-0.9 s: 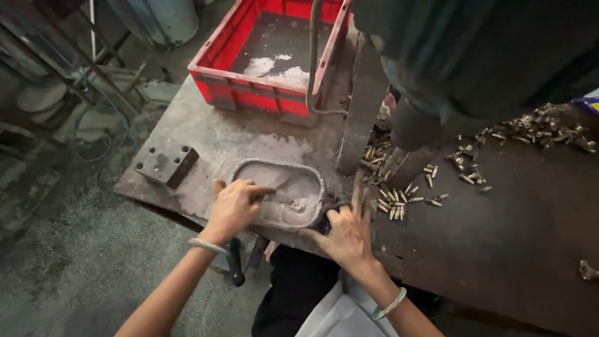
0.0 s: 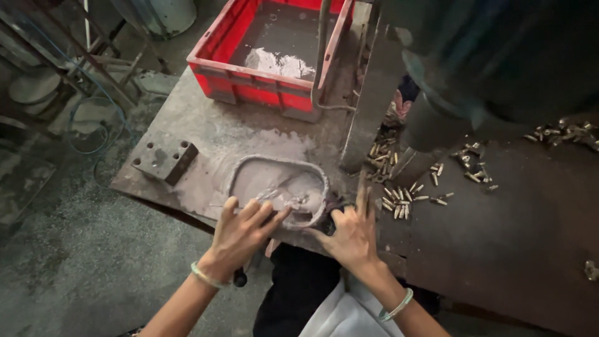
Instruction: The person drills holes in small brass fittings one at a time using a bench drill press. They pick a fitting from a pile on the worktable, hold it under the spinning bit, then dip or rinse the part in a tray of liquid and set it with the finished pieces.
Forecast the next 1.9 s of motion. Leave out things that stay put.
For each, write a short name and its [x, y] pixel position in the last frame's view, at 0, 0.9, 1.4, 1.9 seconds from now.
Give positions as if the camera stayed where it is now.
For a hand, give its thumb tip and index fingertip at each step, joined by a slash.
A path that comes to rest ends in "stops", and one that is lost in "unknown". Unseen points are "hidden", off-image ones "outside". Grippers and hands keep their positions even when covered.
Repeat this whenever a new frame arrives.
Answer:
powder-coated metal spoon: [256, 198] [253, 186] [244, 190] [271, 209]
left hand: [265, 225]/[290, 205] [258, 196]/[273, 181] [237, 201]/[259, 185] [286, 223]/[292, 201]

